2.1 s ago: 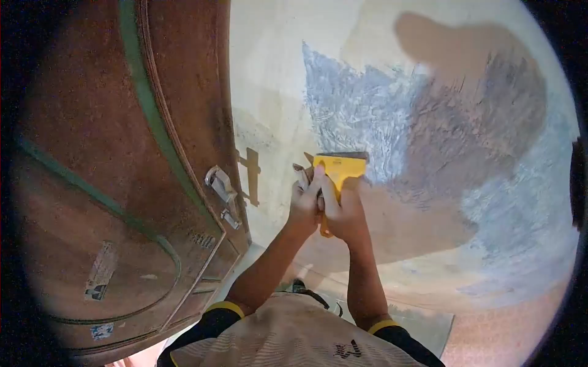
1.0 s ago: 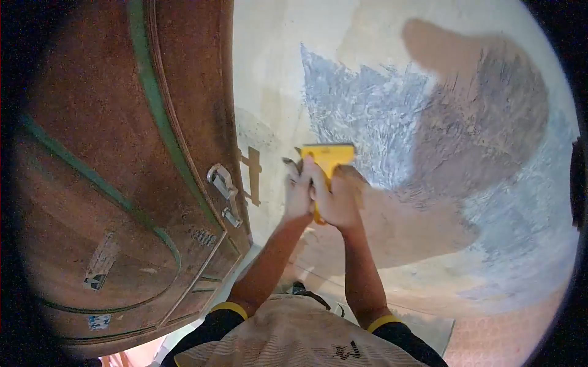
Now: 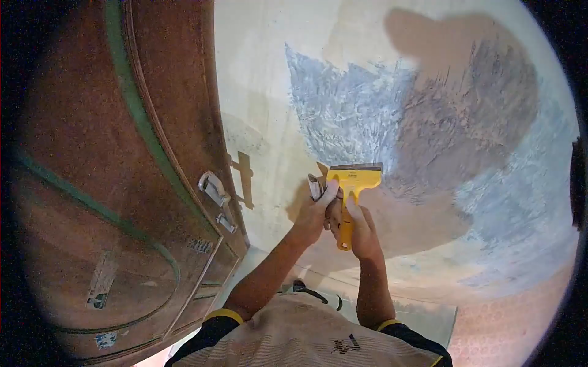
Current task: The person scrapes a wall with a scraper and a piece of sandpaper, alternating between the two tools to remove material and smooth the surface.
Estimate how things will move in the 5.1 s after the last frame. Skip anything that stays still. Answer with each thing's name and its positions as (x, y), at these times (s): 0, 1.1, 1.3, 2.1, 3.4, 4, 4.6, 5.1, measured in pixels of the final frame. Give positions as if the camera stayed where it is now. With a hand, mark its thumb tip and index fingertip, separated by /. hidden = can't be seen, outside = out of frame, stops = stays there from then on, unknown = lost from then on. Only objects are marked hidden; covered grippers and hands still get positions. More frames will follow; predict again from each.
yellow scraper: (352, 183) (339, 175) (359, 186) (358, 185) (359, 191) (363, 196) (363, 195) (345, 183)
folded piece of sandpaper: (314, 187) (308, 190) (328, 197) (328, 197) (326, 197) (332, 203) (332, 202) (313, 193)
left hand: (333, 181)/(338, 191) (322, 178)/(332, 186) (340, 187)/(350, 200) (337, 186)/(350, 197) (342, 191)/(347, 202) (345, 195)/(351, 205) (344, 191)/(351, 201) (329, 187)/(335, 197)
right hand: (351, 198)/(339, 220) (333, 191)/(329, 202) (346, 205)/(337, 212) (350, 209)/(348, 216) (347, 209)/(345, 221) (350, 213)/(343, 218) (352, 213)/(347, 217) (338, 204)/(333, 215)

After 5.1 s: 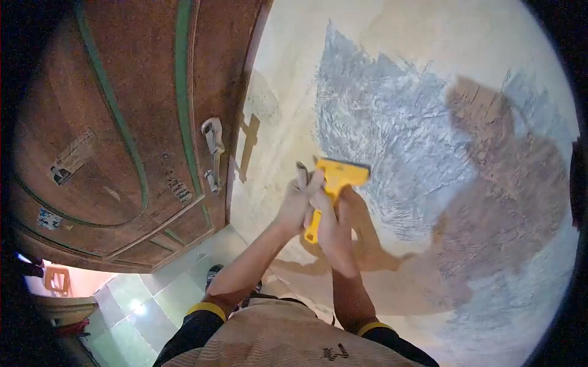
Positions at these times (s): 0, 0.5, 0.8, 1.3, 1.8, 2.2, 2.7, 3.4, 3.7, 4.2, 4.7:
yellow scraper: (337, 179) (318, 207) (295, 213) (327, 263) (334, 276) (346, 286) (344, 286) (350, 285) (350, 284) (353, 287) (348, 283)
folded piece of sandpaper: (302, 175) (286, 198) (260, 205) (303, 246) (305, 273) (329, 282) (332, 284) hidden hidden hidden hidden
left hand: (320, 176)/(322, 190) (306, 194)/(302, 203) (284, 212)/(279, 205) (316, 251)/(316, 250) (333, 266)/(321, 273) (351, 277)/(340, 284) (350, 281)/(337, 287) (358, 281)/(346, 287) (356, 281)/(345, 289) (354, 282)/(345, 286) (355, 275)/(345, 284)
right hand: (321, 196)/(312, 206) (304, 217)/(296, 229) (288, 226)/(296, 234) (313, 265)/(316, 270) (323, 282)/(324, 285) (338, 287)/(339, 290) (338, 286)/(330, 288) (345, 284)/(338, 286) (343, 280)/(337, 283) (347, 287)/(340, 290) (344, 284)/(335, 288)

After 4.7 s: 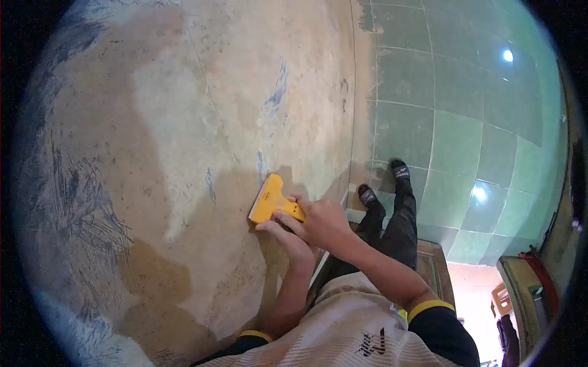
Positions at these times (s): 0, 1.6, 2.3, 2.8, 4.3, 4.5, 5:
yellow scraper: (273, 201) (269, 202) (276, 201) (270, 208) (281, 160) (278, 169) (279, 177)
left hand: (252, 222)/(279, 195) (271, 217)/(271, 204) (269, 220)/(276, 206) (270, 218)/(276, 205) (265, 178)/(284, 163) (284, 189)/(280, 175) (265, 197)/(267, 178)
right hand: (279, 220)/(297, 197) (276, 226)/(296, 205) (280, 223)/(299, 203) (277, 227)/(298, 210) (283, 178)/(304, 175) (286, 182)/(304, 176) (284, 195)/(301, 179)

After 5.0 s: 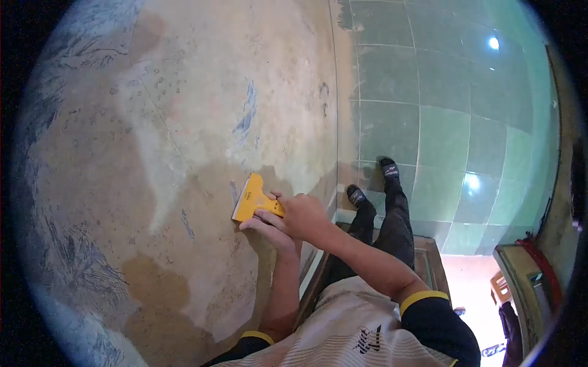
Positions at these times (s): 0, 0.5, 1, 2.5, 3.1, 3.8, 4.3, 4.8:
yellow scraper: (255, 200) (255, 203) (256, 157) (250, 206) (260, 139) (254, 144) (254, 196) (251, 197)
left hand: (244, 220)/(244, 202) (245, 220)/(267, 202) (262, 167)/(267, 155) (244, 218)/(259, 205) (243, 154)/(270, 140) (250, 168)/(251, 151) (259, 211)/(253, 201) (258, 204)/(257, 190)
right hand: (260, 219)/(278, 199) (266, 219)/(274, 198) (265, 173)/(276, 155) (263, 222)/(272, 199) (266, 156)/(282, 143) (255, 154)/(276, 144) (271, 201)/(277, 187) (269, 205)/(276, 187)

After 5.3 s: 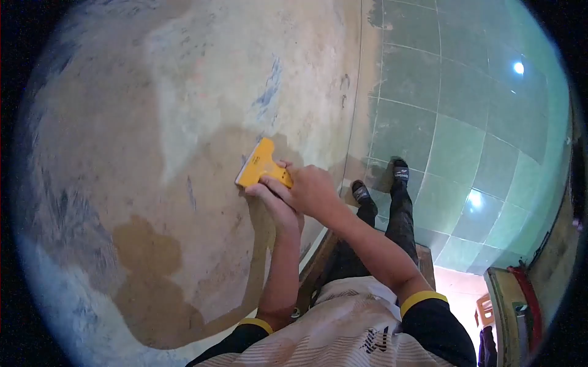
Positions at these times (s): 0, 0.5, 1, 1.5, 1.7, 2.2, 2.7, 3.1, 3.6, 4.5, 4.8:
yellow scraper: (263, 166) (279, 186) (281, 191) (269, 184) (266, 160) (271, 146) (274, 131) (278, 144) (280, 150) (267, 188) (271, 182)
folded piece of sandpaper: hidden (289, 239) (264, 236) (268, 208) (264, 184) (270, 167) (272, 152) (278, 165) (283, 169) (269, 209) (272, 204)
left hand: (253, 181)/(276, 161) (262, 226)/(291, 215) (270, 228)/(287, 225) (276, 193)/(276, 188) (279, 170)/(279, 167) (280, 150)/(289, 153) (281, 136)/(289, 138) (283, 148)/(290, 145) (289, 153)/(295, 153) (274, 187)/(285, 181) (279, 185)/(282, 180)
right hand: (268, 187)/(288, 174) (289, 203)/(300, 195) (285, 212)/(297, 207) (282, 187)/(287, 186) (280, 164)/(286, 166) (285, 152)/(294, 159) (286, 138)/(293, 147) (291, 147)/(297, 154) (293, 152)/(298, 157) (281, 187)/(288, 186) (285, 185)/(290, 184)

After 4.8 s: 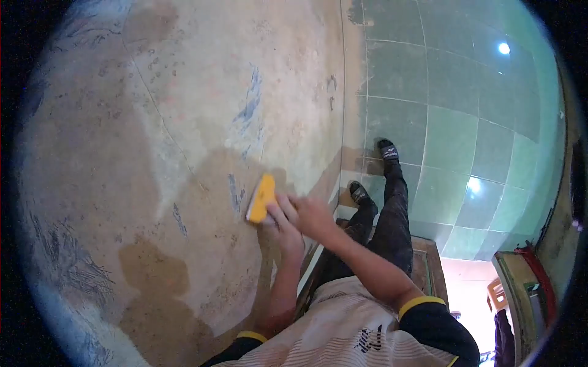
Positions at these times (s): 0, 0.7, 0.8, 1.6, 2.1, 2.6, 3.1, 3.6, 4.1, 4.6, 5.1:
yellow scraper: (264, 199) (266, 181) (266, 189) (265, 163) (266, 189) (264, 163) (267, 187) (266, 169) (266, 171) (268, 185) (269, 175)
folded piece of sandpaper: (267, 221) (269, 203) (267, 210) (268, 185) (270, 211) (268, 185) (272, 208) (270, 189) (269, 192) (271, 205) (272, 195)
left hand: (271, 201)/(275, 195) (270, 186)/(279, 179) (271, 190)/(281, 183) (271, 175)/(279, 171) (270, 189)/(278, 181) (269, 174)/(277, 170) (273, 186)/(284, 181) (272, 180)/(284, 178) (271, 174)/(286, 174) (271, 182)/(286, 180) (274, 178)/(286, 176)
right hand: (278, 200)/(283, 198) (280, 186)/(287, 187) (279, 190)/(286, 192) (280, 171)/(284, 178) (280, 185)/(287, 190) (279, 172)/(287, 179) (282, 185)/(290, 190) (280, 176)/(288, 182) (280, 173)/(287, 184) (280, 183)/(284, 190) (282, 180)/(290, 188)

